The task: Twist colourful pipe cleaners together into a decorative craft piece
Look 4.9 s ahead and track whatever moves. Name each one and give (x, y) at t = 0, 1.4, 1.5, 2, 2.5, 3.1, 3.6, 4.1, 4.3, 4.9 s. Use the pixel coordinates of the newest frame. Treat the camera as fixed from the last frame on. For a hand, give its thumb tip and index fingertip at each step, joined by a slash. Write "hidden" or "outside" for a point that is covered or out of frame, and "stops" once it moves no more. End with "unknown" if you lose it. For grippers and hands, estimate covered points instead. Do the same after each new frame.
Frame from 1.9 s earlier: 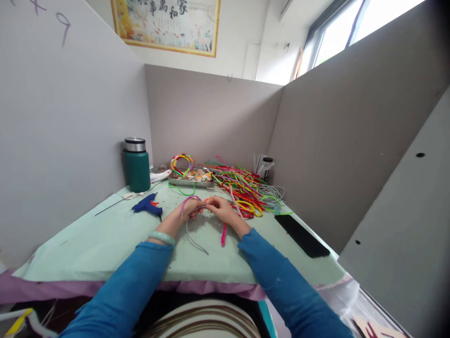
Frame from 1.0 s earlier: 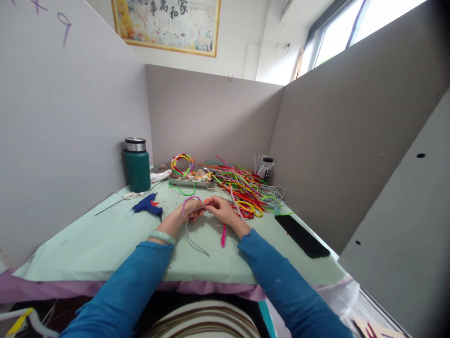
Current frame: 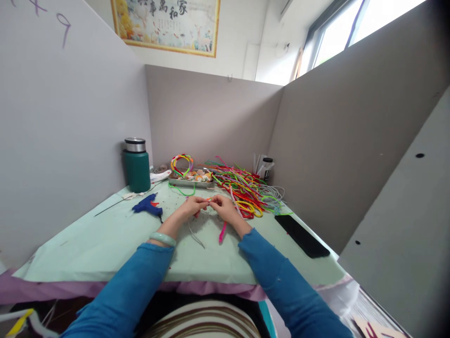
left hand: (211, 204)/(209, 206) (209, 205)/(202, 209) (209, 205)/(203, 209) (208, 205)/(203, 210) (213, 205)/(207, 208) (207, 204)/(206, 205) (208, 195)/(206, 196) (206, 192)/(205, 192) (201, 189)/(202, 187) (190, 180)/(192, 182)

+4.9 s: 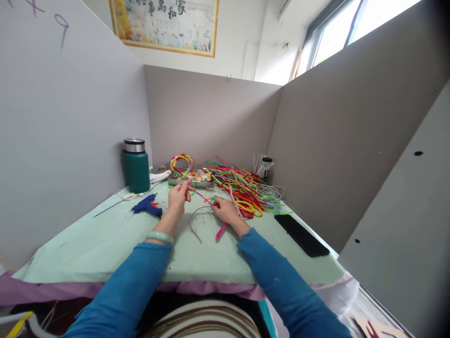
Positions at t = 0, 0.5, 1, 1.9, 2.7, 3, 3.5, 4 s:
left hand: (189, 180)/(192, 182) (210, 200)/(207, 199) (211, 202)/(204, 209) (207, 201)/(203, 209) (208, 203)/(210, 202) (207, 203)/(211, 200) (208, 202)/(210, 203) (211, 202)/(206, 209)

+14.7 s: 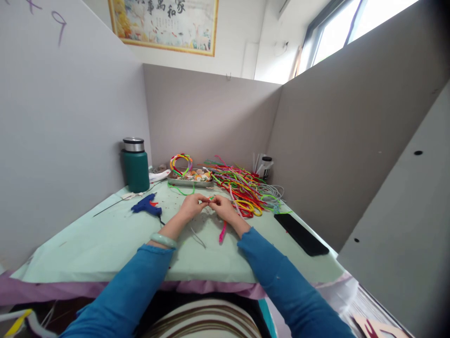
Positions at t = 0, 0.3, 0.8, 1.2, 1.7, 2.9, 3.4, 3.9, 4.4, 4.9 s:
left hand: (208, 203)/(210, 202) (208, 204)/(210, 203) (208, 202)/(209, 202) (209, 202)/(208, 206) (211, 202)/(206, 210) (212, 204)/(208, 210) (213, 199)/(205, 211) (212, 200)/(206, 212) (209, 200)/(204, 213) (208, 202)/(210, 200)

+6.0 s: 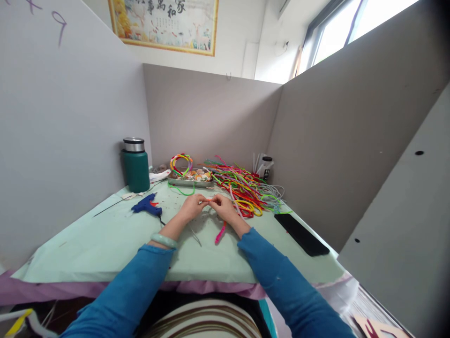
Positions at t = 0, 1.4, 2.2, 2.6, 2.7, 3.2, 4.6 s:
left hand: (208, 203)/(210, 203) (211, 201)/(207, 207) (209, 207)/(209, 208) (210, 206)/(210, 207) (210, 206)/(210, 207) (212, 203)/(205, 212) (212, 205)/(209, 207)

